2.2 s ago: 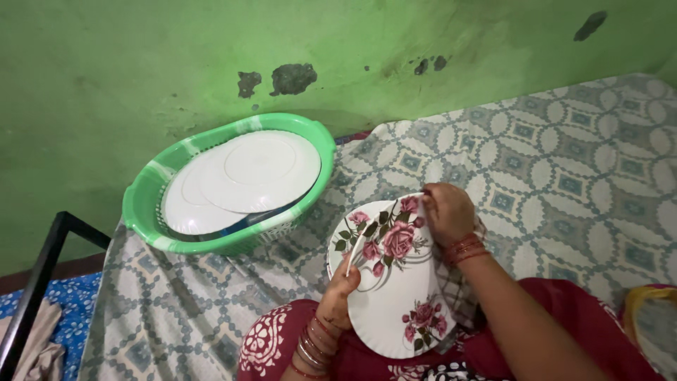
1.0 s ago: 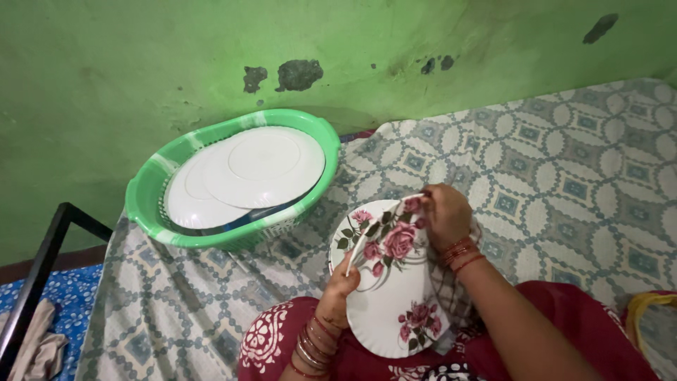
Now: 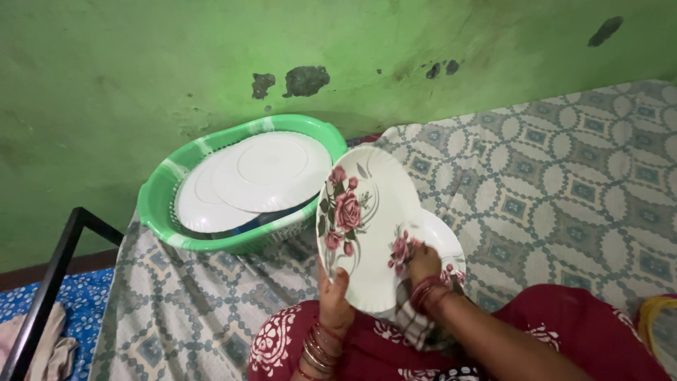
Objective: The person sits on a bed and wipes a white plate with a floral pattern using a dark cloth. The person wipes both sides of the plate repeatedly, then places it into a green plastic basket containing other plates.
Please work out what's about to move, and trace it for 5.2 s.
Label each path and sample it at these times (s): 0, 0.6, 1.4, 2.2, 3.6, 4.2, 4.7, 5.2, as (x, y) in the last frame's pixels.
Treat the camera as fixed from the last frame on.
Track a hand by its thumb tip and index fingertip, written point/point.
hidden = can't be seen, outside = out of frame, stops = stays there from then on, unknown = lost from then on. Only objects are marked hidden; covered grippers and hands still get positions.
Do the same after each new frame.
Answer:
white plate with pink roses: (369, 229) (404, 269) (355, 230) (364, 237) (403, 255) (388, 248) (372, 237) (342, 228)
dark maroon checked cloth: (416, 312) (477, 280) (441, 308) (376, 270) (376, 267) (439, 256) (357, 284) (413, 263)
left hand: (334, 265)/(333, 238) (339, 258)/(361, 253) (303, 254)/(332, 234) (305, 257)/(332, 237) (331, 259)/(359, 247) (328, 264)/(354, 247) (315, 259)/(342, 249) (285, 258)/(316, 235)
right hand: (419, 243)/(410, 251) (444, 200)/(443, 195) (415, 235)/(421, 248) (352, 287)/(344, 255) (346, 281)/(341, 242) (415, 233)/(427, 202) (336, 316)/(329, 269) (421, 266)/(382, 249)

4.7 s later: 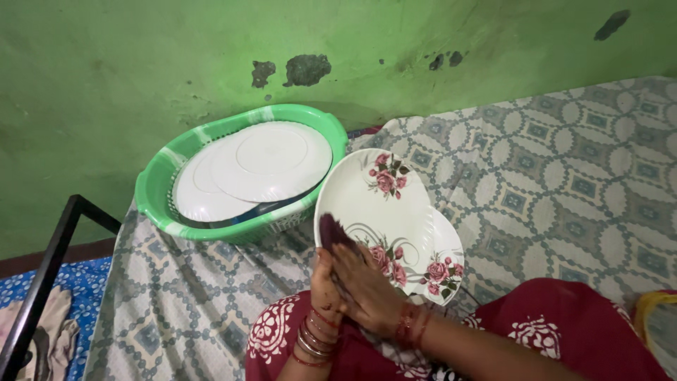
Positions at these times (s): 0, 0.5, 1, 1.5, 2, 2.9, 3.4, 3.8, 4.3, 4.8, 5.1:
white plate with pink roses: (373, 228) (343, 217) (358, 221) (385, 231) (406, 253) (406, 253) (368, 231) (404, 252) (369, 228) (361, 221) (362, 221)
dark maroon checked cloth: (358, 273) (414, 254) (377, 287) (430, 242) (392, 262) (432, 250) (397, 286) (401, 256) (420, 264) (384, 284) (400, 266)
left hand: (316, 248)/(343, 239) (285, 246)/(317, 224) (300, 244)/(331, 232) (326, 245)/(350, 234) (335, 250)/(359, 239) (346, 253)/(374, 244) (299, 244)/(343, 232) (344, 247)/(362, 240) (315, 246)/(334, 230) (304, 246)/(331, 234) (305, 246)/(335, 228)
right hand: (336, 304)/(329, 259) (421, 257)/(383, 240) (363, 310)/(331, 270) (404, 221)/(421, 187) (356, 278)/(343, 240) (405, 217)/(421, 188) (361, 329)/(343, 288) (358, 249)/(357, 213) (396, 244)/(408, 216) (343, 304)/(330, 264) (382, 251)/(383, 223)

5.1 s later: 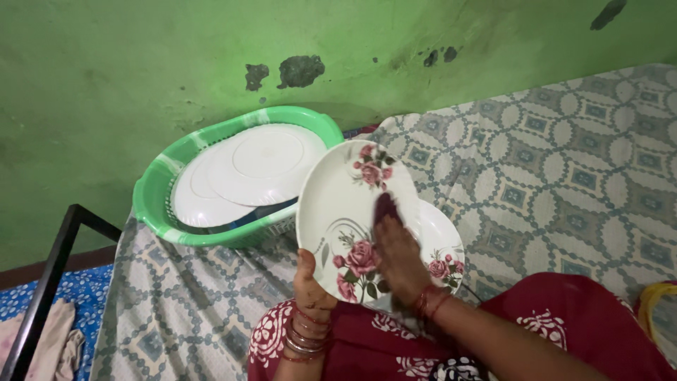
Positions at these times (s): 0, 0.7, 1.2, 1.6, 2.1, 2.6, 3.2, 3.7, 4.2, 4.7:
white plate with pink roses: (359, 221) (369, 230) (404, 254) (387, 242) (403, 256) (362, 225) (352, 225) (399, 245) (364, 225) (383, 235)
dark maroon checked cloth: (399, 265) (406, 266) (405, 249) (393, 276) (438, 237) (405, 278) (394, 274) (409, 249) (392, 273) (424, 259)
left hand: (301, 248)/(331, 229) (309, 249)/(335, 232) (341, 254)/(365, 248) (309, 249)/(348, 243) (344, 254)/(368, 242) (307, 247)/(330, 227) (292, 247)/(325, 229) (343, 253)/(367, 240) (313, 251)/(335, 230) (325, 252)/(352, 238)
right hand: (380, 250)/(380, 222) (383, 265)/(370, 243) (361, 260)/(353, 222) (350, 314)/(332, 278) (401, 216)/(407, 179) (359, 274)/(367, 243) (387, 306)/(351, 291) (370, 227)/(376, 193) (366, 265)/(374, 235) (404, 225)/(412, 194)

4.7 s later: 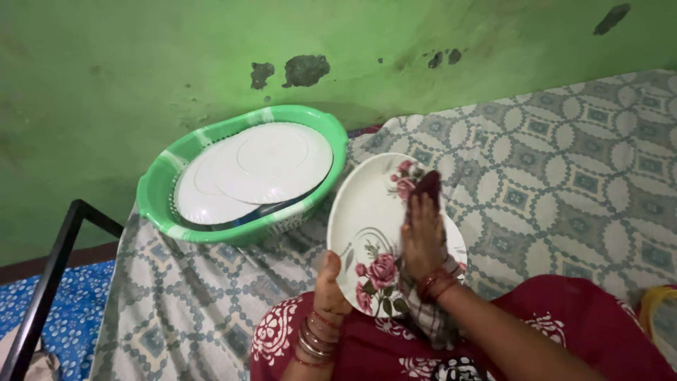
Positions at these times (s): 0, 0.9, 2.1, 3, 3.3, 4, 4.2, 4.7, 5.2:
white plate with pink roses: (387, 235) (403, 243) (402, 248) (366, 223) (405, 243) (377, 220) (372, 214) (415, 220) (422, 252)
dark maroon checked cloth: (427, 259) (439, 251) (450, 245) (390, 274) (391, 250) (430, 284) (427, 281) (440, 262) (460, 170)
left hand: (329, 251)/(356, 238) (341, 252)/(363, 241) (344, 257)/(368, 242) (298, 248)/(339, 232) (339, 254)/(362, 237) (322, 249)/(349, 229) (299, 252)/(336, 233) (338, 239)/(366, 236) (338, 256)/(349, 242)
right hand: (407, 225)/(416, 195) (413, 220)/(423, 187) (425, 207)/(443, 177) (363, 313)/(343, 281) (352, 274)/(339, 246) (429, 214)/(432, 214) (427, 215)/(429, 208) (455, 184)/(447, 167) (472, 191)/(469, 176)

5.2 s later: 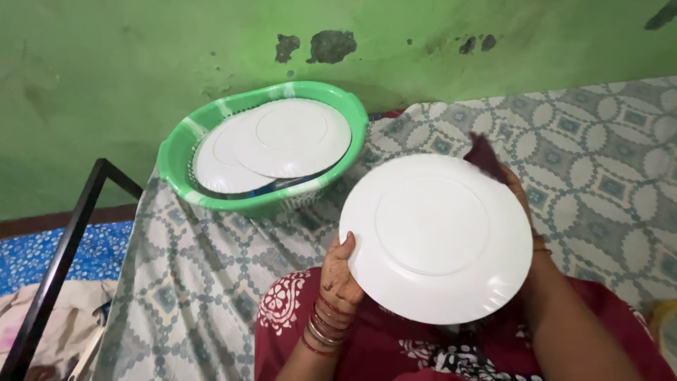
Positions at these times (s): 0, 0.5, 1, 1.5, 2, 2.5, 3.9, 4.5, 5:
white plate with pink roses: (435, 237) (403, 227) (391, 220) (413, 224) (412, 223) (418, 232) (429, 240) (411, 231) (412, 230)
dark maroon checked cloth: (484, 160) (456, 227) (428, 236) (450, 207) (415, 232) (426, 210) (470, 215) (473, 268) (473, 265)
left hand: (351, 232)/(364, 219) (341, 228)/(353, 216) (325, 226)/(343, 211) (343, 228)/(362, 216) (343, 227)/(358, 215) (355, 227)/(369, 217) (373, 232)/(389, 228) (354, 228)/(370, 222) (354, 227)/(369, 220)
right hand: (494, 182)/(493, 167) (439, 214)/(429, 193) (390, 254)/(374, 225) (413, 213)/(418, 178) (381, 238)/(364, 214) (392, 211)/(378, 188) (436, 174)/(428, 168) (477, 182)/(467, 173) (479, 186)/(469, 177)

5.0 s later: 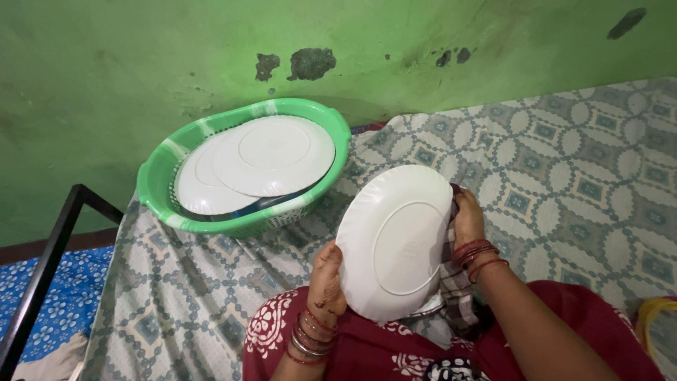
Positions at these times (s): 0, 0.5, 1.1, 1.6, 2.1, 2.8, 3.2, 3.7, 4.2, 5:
white plate with pink roses: (396, 243) (395, 244) (392, 245) (380, 233) (361, 217) (395, 238) (408, 254) (414, 253) (397, 246) (378, 200)
dark maroon checked cloth: (458, 275) (457, 276) (455, 280) (437, 292) (395, 308) (458, 284) (472, 225) (423, 235) (462, 276) (430, 284)
left hand: (337, 245)/(352, 237) (337, 245)/(352, 237) (334, 244)/(353, 235) (314, 240)/(337, 229) (298, 238)/(319, 220) (334, 242)/(350, 233) (353, 254)/(369, 244) (353, 255)/(363, 246) (338, 249)/(356, 241) (310, 241)/(333, 221)
right hand: (459, 196)/(448, 187) (458, 196)/(446, 188) (455, 198)/(444, 192) (442, 218)/(428, 219) (411, 256)/(395, 260) (463, 192)/(460, 180) (441, 193)/(430, 171) (371, 242)/(352, 233) (460, 189)/(450, 179) (449, 204)/(434, 198)

